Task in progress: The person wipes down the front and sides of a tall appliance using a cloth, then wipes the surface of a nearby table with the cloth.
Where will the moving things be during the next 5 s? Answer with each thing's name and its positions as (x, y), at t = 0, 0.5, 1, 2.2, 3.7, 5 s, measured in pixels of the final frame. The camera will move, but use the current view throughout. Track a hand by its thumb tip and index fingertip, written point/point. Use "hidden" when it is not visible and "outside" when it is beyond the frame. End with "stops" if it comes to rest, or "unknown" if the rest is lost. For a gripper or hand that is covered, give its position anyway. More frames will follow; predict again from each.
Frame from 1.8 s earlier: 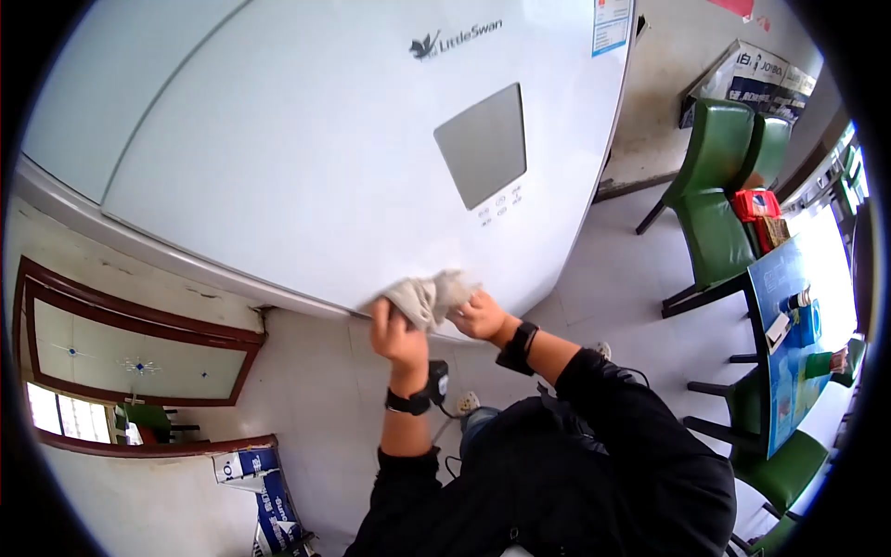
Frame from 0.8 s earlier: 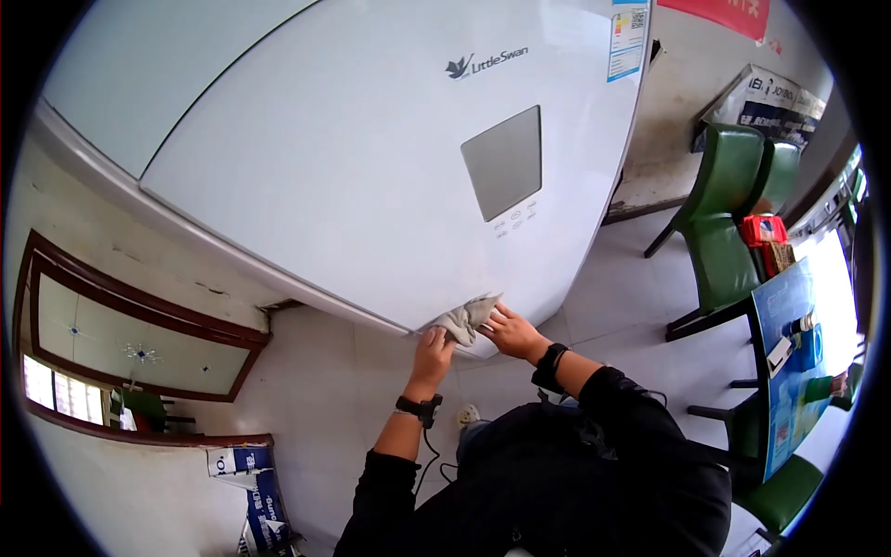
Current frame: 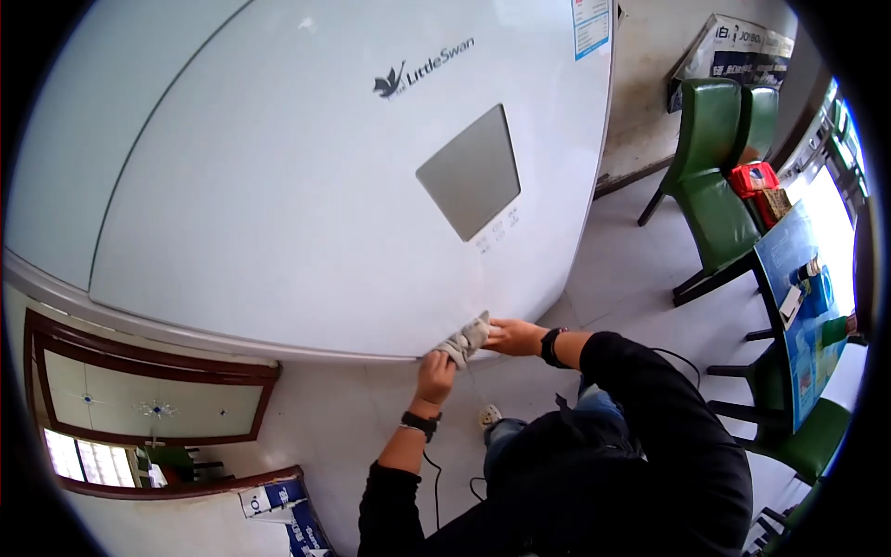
beige cleaning cloth: (466, 340) (473, 349) (528, 285) (481, 324) (481, 285) (569, 294)
left hand: (450, 362)/(449, 363) (463, 363)/(464, 360) (519, 301)/(519, 297) (468, 352)/(477, 329) (497, 330)/(484, 296) (546, 323)/(543, 297)
right hand: (496, 344)/(475, 342) (495, 358)/(482, 351) (534, 310)/(528, 290) (480, 332)/(485, 329) (487, 308)/(486, 285) (582, 307)/(586, 290)

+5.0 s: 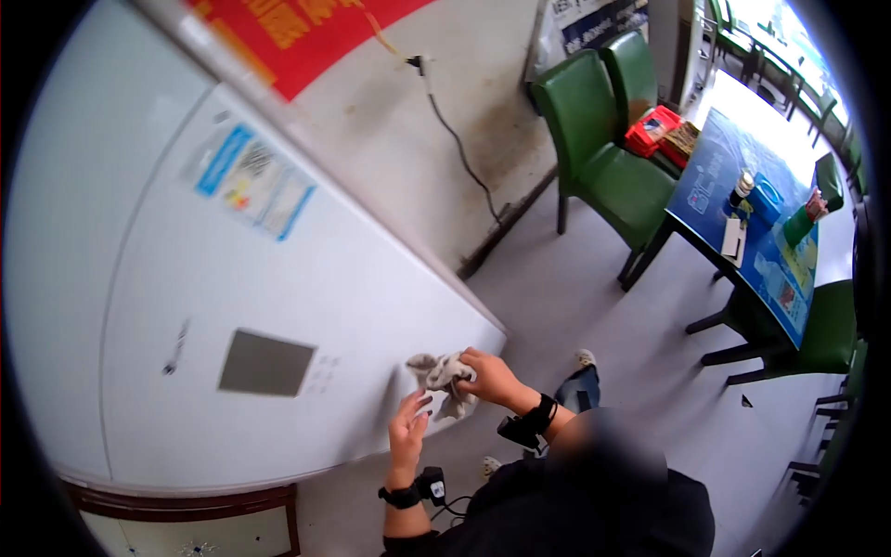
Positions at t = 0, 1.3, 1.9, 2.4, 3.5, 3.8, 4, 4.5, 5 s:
beige cleaning cloth: (443, 377) (717, 279) (777, 308) (801, 278) (774, 272) (790, 307) (797, 321) (790, 320) (767, 271)
left hand: (425, 412)/(419, 389) (691, 271)/(688, 269) (757, 307)/(755, 307) (786, 266)/(784, 264) (772, 288)/(772, 279) (788, 331)/(791, 312) (793, 342)/(798, 319) (787, 344)/(789, 326) (766, 295)/(766, 274)
right hand: (459, 384)/(460, 367) (734, 285)/(725, 280) (792, 306)/(785, 299) (810, 291)/(806, 291) (785, 293)/(778, 277) (800, 328)/(793, 315) (807, 338)/(800, 327) (798, 340)/(791, 326) (779, 295)/(769, 277)

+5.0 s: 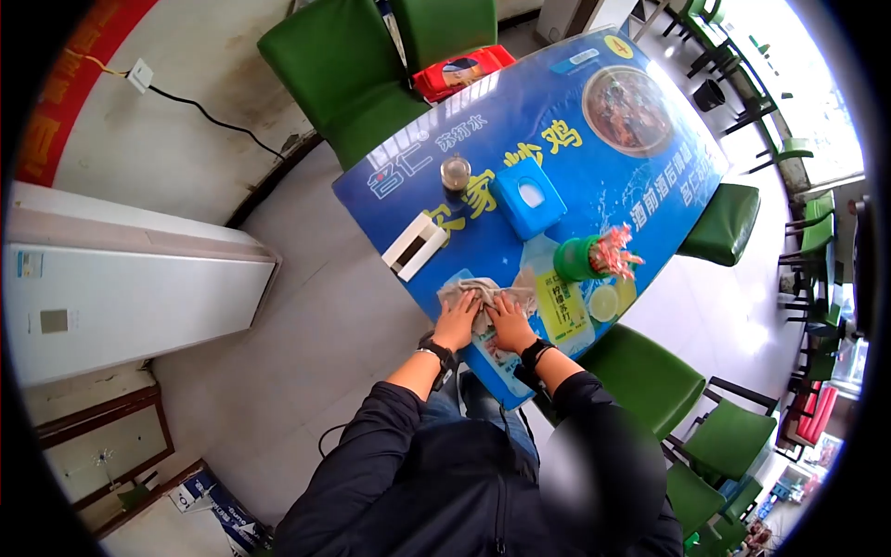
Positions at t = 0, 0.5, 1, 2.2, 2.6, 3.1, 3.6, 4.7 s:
beige cleaning cloth: (487, 297) (487, 238) (514, 311) (511, 356) (487, 280) (497, 249) (523, 356) (525, 297)
left hand: (466, 326)/(480, 300) (474, 263)/(482, 237) (491, 340)/(505, 313) (499, 385)/(505, 358) (483, 308)/(490, 280) (490, 274)/(495, 250) (507, 384)/(513, 359) (506, 317)/(516, 293)
right hand: (496, 335)/(488, 306) (490, 278)/(489, 244) (515, 357)/(517, 330) (512, 396)/(511, 365) (498, 329)/(496, 293) (496, 298)/(499, 265) (514, 399)/(518, 370) (512, 341)/(522, 305)

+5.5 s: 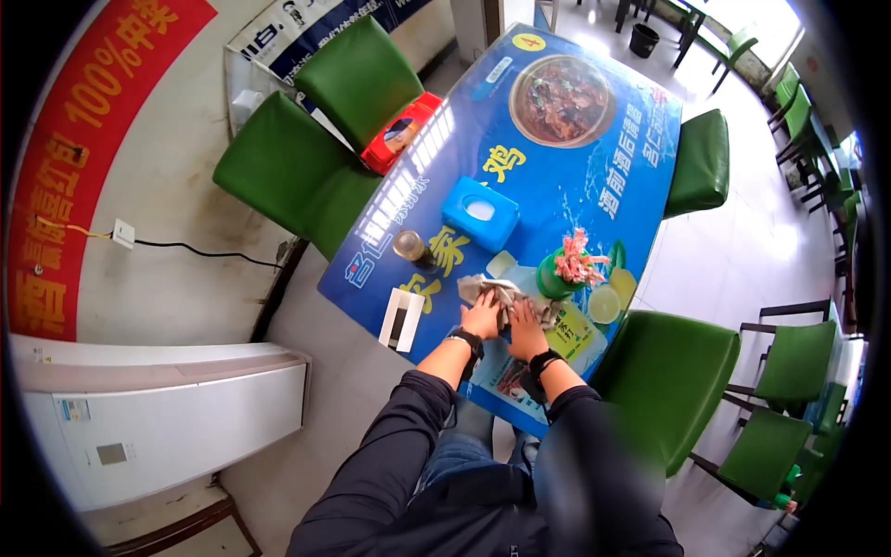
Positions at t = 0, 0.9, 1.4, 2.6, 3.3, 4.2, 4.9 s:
beige cleaning cloth: (505, 299) (540, 409) (544, 372) (591, 533) outside hidden hidden
left hand: (494, 327)/(500, 303) (532, 446)/(535, 414) (535, 410)/(540, 376) (589, 542)/(588, 517) outside unknown
right hand: (510, 346)/(512, 310) (551, 439)/(543, 413) (549, 406)/(544, 378) (609, 534)/(592, 534) outside outside outside

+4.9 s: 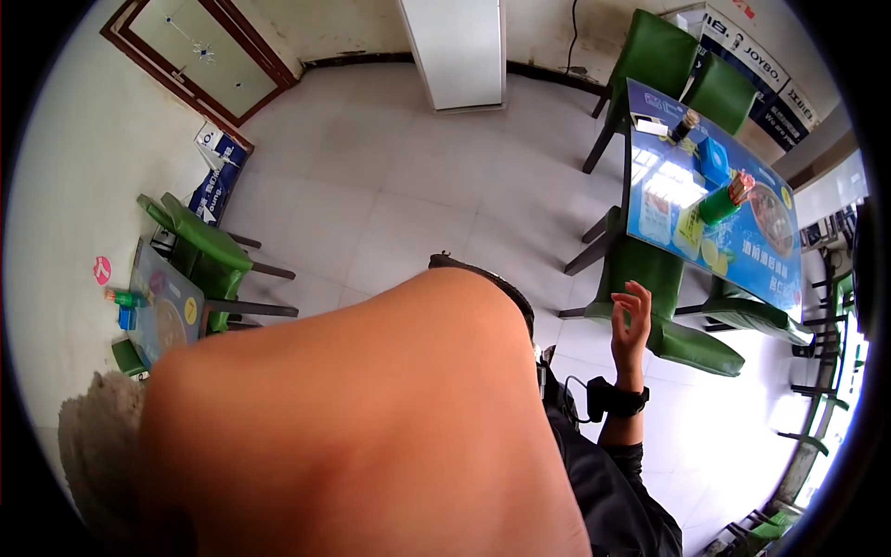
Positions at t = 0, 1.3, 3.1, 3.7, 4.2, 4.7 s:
beige cleaning cloth: hidden hidden (114, 438) (256, 516) hidden hidden

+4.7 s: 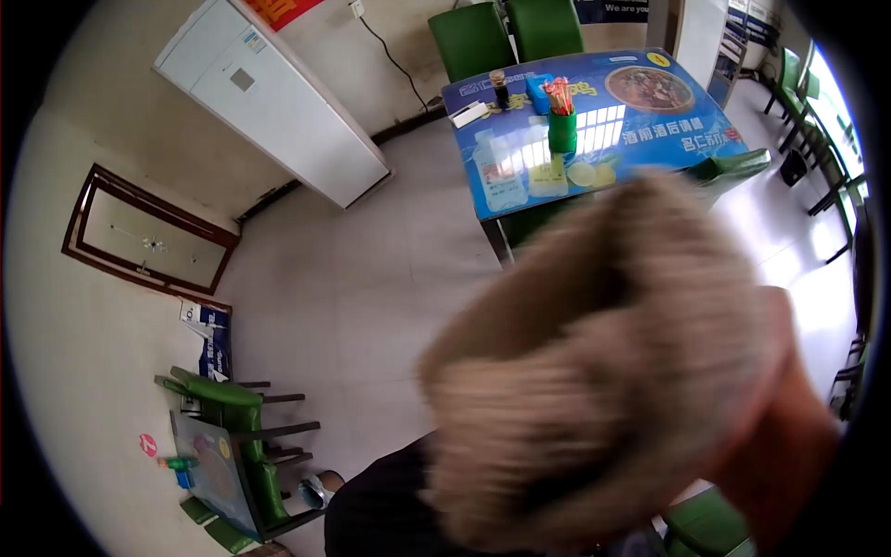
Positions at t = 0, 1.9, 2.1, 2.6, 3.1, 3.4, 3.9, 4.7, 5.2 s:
beige cleaning cloth: (592, 369) (719, 125) (670, 134) (641, 137) (678, 139) (676, 145) (691, 133) (636, 128) (622, 153)
left hand: (689, 511)/outside (717, 114)/(709, 116) (668, 124)/(663, 126) (658, 154)/(650, 134) (694, 157)/(689, 152) (683, 157)/(675, 157) (665, 158)/(657, 159) (632, 138)/(630, 132) (636, 179)/(630, 157)
right hand: (669, 352)/(663, 337) (766, 236)/(764, 230) (761, 187)/(758, 180) (721, 110)/(716, 105) (689, 143)/(680, 136) (684, 152)/(674, 143) (692, 144)/(691, 136) (642, 134)/(635, 126) (641, 169)/(631, 154)

